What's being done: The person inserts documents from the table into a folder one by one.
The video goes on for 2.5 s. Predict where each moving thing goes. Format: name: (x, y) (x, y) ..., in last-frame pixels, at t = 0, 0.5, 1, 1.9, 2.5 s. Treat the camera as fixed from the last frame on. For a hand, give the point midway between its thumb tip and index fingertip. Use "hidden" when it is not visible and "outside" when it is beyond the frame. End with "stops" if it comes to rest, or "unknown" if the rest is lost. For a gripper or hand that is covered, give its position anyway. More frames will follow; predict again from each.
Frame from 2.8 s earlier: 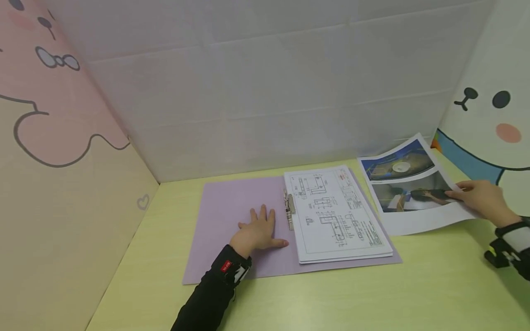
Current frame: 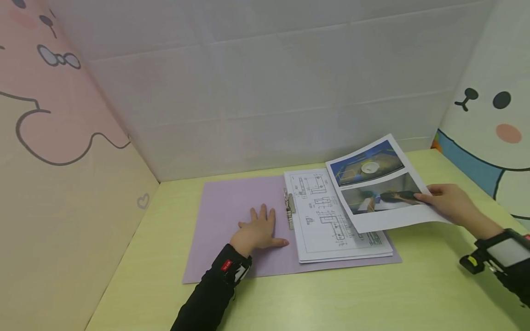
printed sheet with two colour photos: (380, 184) (368, 188) (368, 189) (352, 193) (347, 197)
right hand: (420, 193) (403, 195) (403, 195) (386, 200) (379, 202)

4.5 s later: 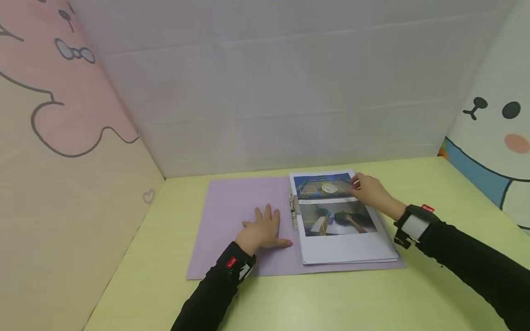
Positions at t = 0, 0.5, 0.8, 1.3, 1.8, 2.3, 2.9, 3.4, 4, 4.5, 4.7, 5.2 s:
right hand: (348, 187) (305, 181) (294, 185) (291, 188) (289, 192) (288, 193) (286, 191) (285, 191) (287, 197) (288, 204) stops

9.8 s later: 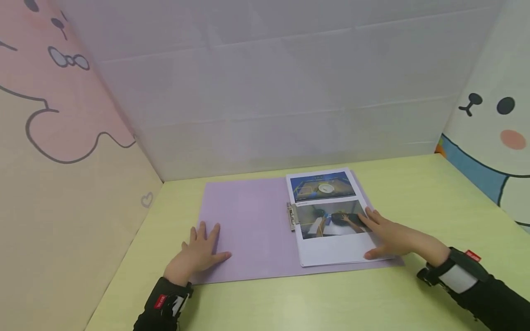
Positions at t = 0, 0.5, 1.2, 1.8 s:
left hand: (224, 239) (212, 238) (197, 214) (200, 191)

